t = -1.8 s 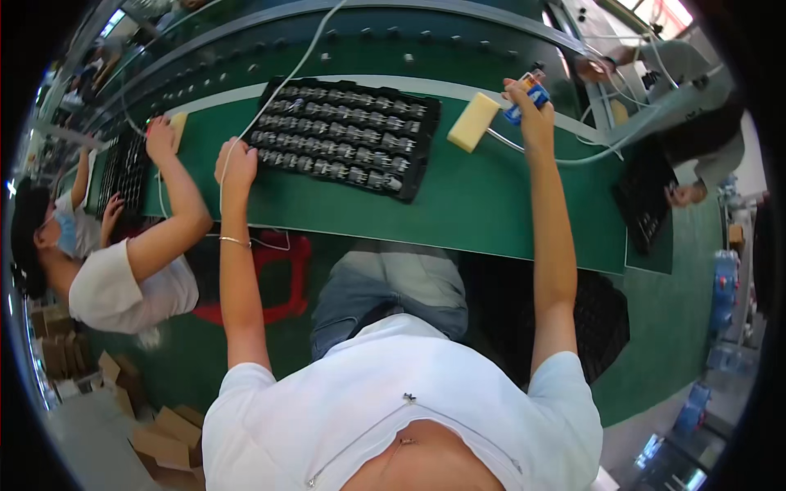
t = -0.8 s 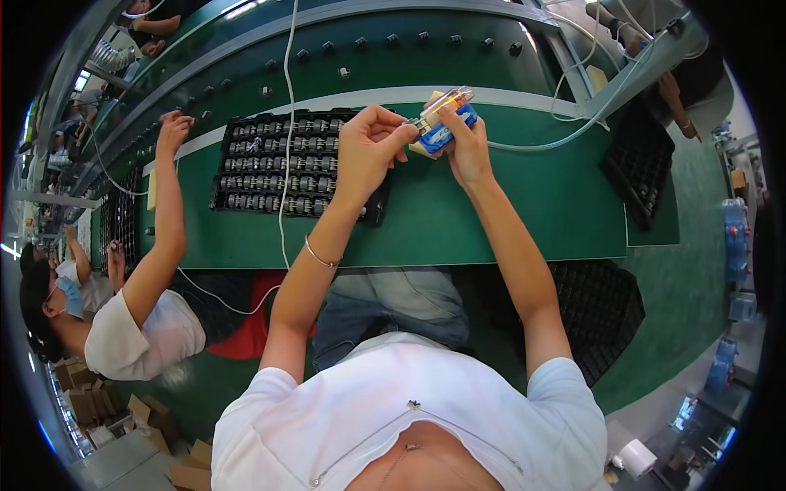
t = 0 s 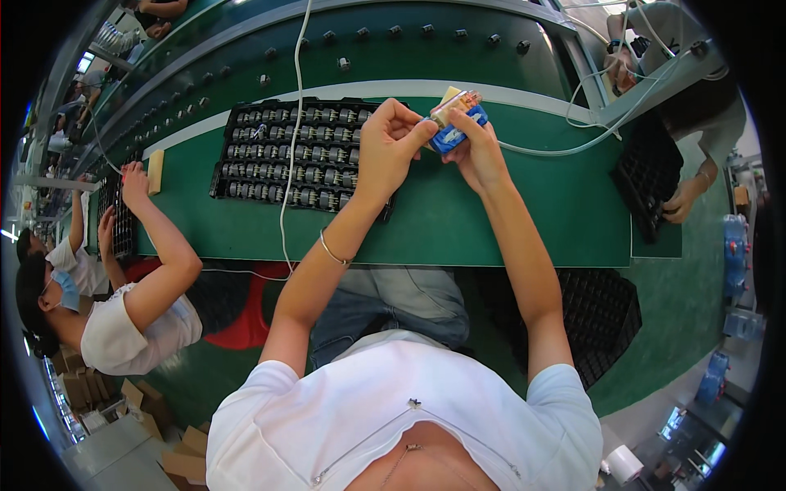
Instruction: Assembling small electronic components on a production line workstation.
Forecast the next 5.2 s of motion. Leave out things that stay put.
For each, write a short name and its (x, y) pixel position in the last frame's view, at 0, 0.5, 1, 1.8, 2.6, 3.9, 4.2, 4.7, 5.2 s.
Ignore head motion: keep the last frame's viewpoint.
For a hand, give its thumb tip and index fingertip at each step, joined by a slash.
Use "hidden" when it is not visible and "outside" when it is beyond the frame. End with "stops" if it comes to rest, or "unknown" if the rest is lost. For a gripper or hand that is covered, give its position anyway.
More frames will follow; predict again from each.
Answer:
blue battery tester with clear socket: (457, 122) (482, 104) (470, 109) (468, 109) (457, 46) (487, 109) (467, 109) (465, 108) (468, 71)
small pronged component: (434, 122) (447, 105) hidden hidden hidden (359, 61) stops
small pronged component: hidden hidden hidden (251, 170) (286, 163) hidden hidden hidden hidden
left hand: (433, 124)/(418, 125) (352, 137)/(337, 127) (238, 180)/(228, 187) (240, 166)/(243, 161) (284, 165)/(283, 157) (245, 180)/(231, 182) (247, 183)/(240, 193) (294, 167)/(297, 156) (301, 169)/(300, 166)
right hand: (452, 110)/(437, 111) (478, 98)/(465, 95) (454, 115)/(471, 102) (452, 117)/(469, 105) (445, 52)/(460, 43) (469, 110)/(489, 93) (451, 118)/(469, 100) (451, 118)/(469, 97) (452, 77)/(469, 69)

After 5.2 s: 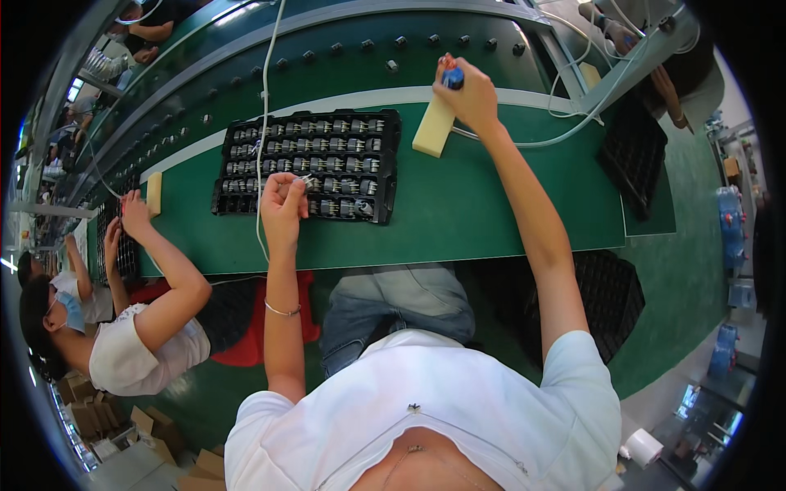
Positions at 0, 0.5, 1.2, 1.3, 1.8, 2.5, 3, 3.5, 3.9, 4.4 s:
blue battery tester with clear socket: (451, 75) (452, 47) (399, 131) (405, 133) (464, 108) (455, 111) (457, 52) (394, 112) (407, 123) (410, 131)
small pronged component: (306, 183) (334, 159) (369, 147) (376, 147) hidden hidden hidden (390, 73) stops
small pronged component: hidden hidden hidden hidden (255, 207) (275, 195) (288, 186) (341, 149) (380, 142) (387, 141)
left hand: (299, 181)/(298, 178) (331, 163)/(330, 155) (379, 153)/(367, 152) (386, 157)/(371, 151) (264, 205)/(252, 211) (266, 188)/(268, 191) (280, 182)/(285, 175) (341, 156)/(333, 149) (380, 153)/(365, 145) (388, 151)/(373, 147)
right hand: (436, 82)/(451, 73) (436, 54)/(453, 47) (390, 139)/(380, 130) (396, 139)/(384, 133) (444, 116)/(460, 102) (439, 118)/(455, 103) (444, 60)/(459, 56) (377, 118)/(380, 98) (393, 129)/(387, 119) (399, 132)/(390, 128)

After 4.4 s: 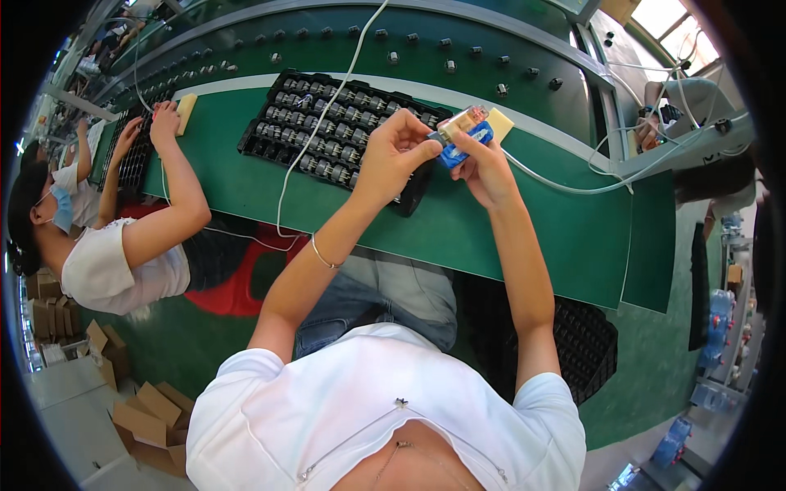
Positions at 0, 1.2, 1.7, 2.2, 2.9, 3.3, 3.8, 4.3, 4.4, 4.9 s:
blue battery tester with clear socket: (464, 136) (505, 129) (510, 87) (515, 69) (431, 178) (509, 273) (585, 423) (574, 347) (558, 328) (459, 300)
black tray of components: (344, 137) (344, 137) (347, 140) (348, 136) (342, 150) (414, 184) (594, 330) (609, 272) (603, 257) (608, 251)
small pronged component: (436, 139) hidden hidden hidden (486, 73) stops
left hand: (440, 147)/(426, 139) (261, 125)/(249, 124) (260, 129)/(248, 128) (266, 126)/(254, 125) (265, 129)/(258, 136) (305, 135)/(305, 138) (597, 236)/(592, 228) (637, 215)/(638, 206) (642, 227)/(648, 218) (569, 236)/(575, 227)
right hand: (455, 134)/(445, 128) (486, 135)/(505, 127) (491, 92)/(507, 87) (501, 72)/(517, 71) (418, 167)/(420, 166) (499, 262)/(508, 251) (592, 413)/(593, 407) (579, 336)/(587, 332) (559, 316)/(571, 308) (442, 308)/(456, 282)

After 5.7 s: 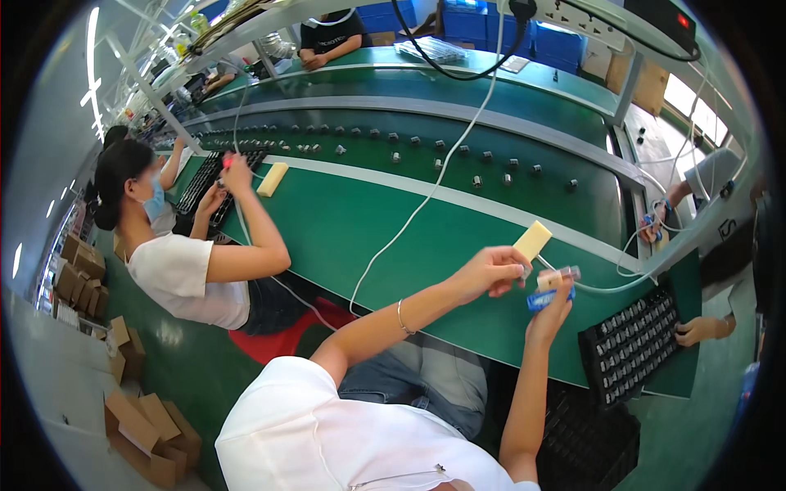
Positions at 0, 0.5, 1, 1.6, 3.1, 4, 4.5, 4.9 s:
blue battery tester with clear socket: (553, 288) (538, 250) (534, 247) (536, 238) (536, 238) (537, 235) (536, 234) (546, 194)
small pronged component: (524, 269) (521, 241) (520, 239) hidden hidden hidden hidden hidden
small pronged component: hidden hidden hidden hidden hidden hidden (609, 354) (553, 258)
left hand: (525, 269)/(529, 274) (516, 255)/(511, 248) (517, 252)/(508, 242) (608, 361)/(614, 351) (596, 349)/(603, 346) (609, 357)/(612, 353) (616, 343)/(616, 351) (550, 259)/(564, 254)
right hand: (570, 280)/(556, 273) (539, 238)/(531, 241) (536, 241)/(527, 245) (525, 239)/(541, 236) (526, 240)/(541, 235) (525, 237)/(539, 234) (524, 238)/(539, 230) (534, 199)/(547, 196)

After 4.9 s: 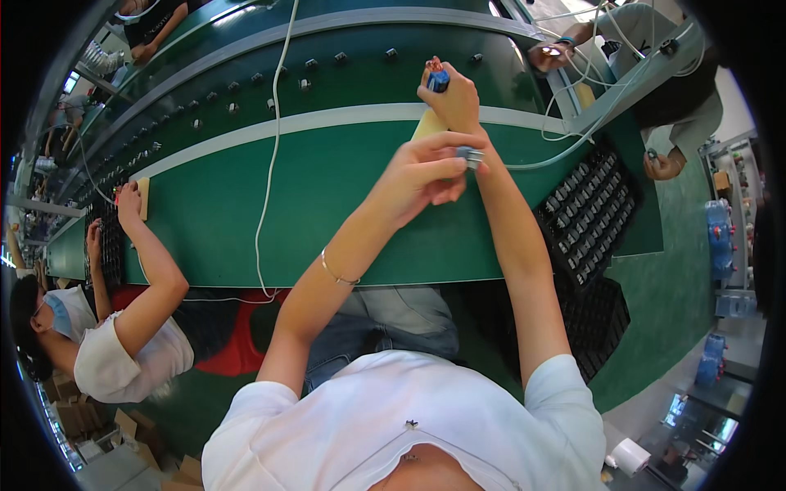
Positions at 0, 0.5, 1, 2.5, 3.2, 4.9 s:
blue battery tester with clear socket: (436, 77) (441, 77) (440, 125) (436, 131) (445, 132) (459, 126)
small pronged component: (469, 156) (403, 123) (404, 143) hidden hidden (407, 79)
small pronged component: hidden hidden hidden (536, 197) (384, 117) (434, 129)
left hand: (466, 159)/(482, 146) (408, 135)/(396, 118) (419, 155)/(403, 136) (528, 197)/(541, 182) (373, 112)/(380, 111) (552, 208)/(557, 186)
right hand: (423, 87)/(438, 79) (428, 74)/(430, 81) (435, 115)/(422, 118) (431, 140)/(444, 125) (431, 139)/(446, 122) (445, 140)/(449, 129)

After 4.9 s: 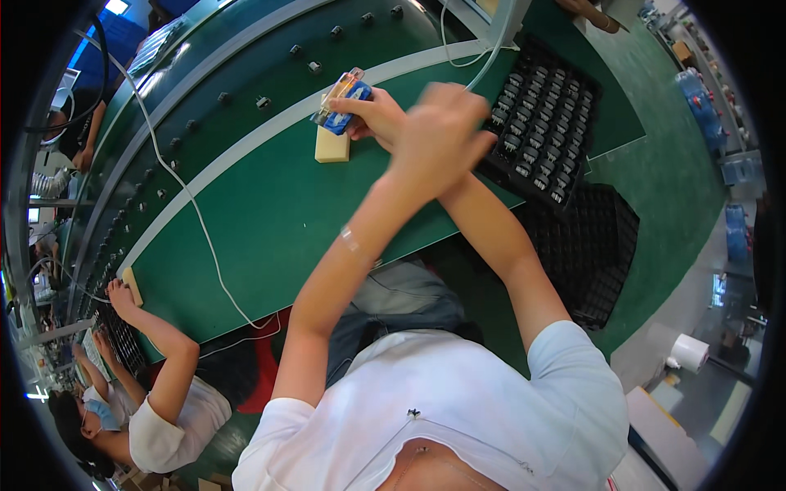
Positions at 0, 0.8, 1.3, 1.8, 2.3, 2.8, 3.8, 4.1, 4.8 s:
blue battery tester with clear socket: (343, 102) (332, 114) (332, 114) (324, 59) (323, 52) (339, 88) (344, 124) (318, 135) (328, 113)
small pronged component: (318, 118) hidden hidden hidden hidden (280, 80) stops
small pronged component: hidden (519, 165) (459, 143) (372, 111) (288, 98) (309, 110) hidden hidden hidden
left hand: (477, 137)/(470, 111) (519, 176)/(517, 159) (460, 148)/(462, 137) (377, 118)/(372, 101) (294, 101)/(282, 102) (307, 113)/(299, 118) (437, 123)/(431, 103) (488, 113)/(489, 107) (521, 123)/(515, 108)
right hand: (333, 123)/(336, 109) (322, 133)/(335, 115) (319, 133)/(329, 108) (312, 79)/(325, 62) (310, 55)/(317, 51) (329, 76)/(318, 86) (325, 142)/(333, 114) (317, 151)/(322, 127) (323, 130)/(331, 103)

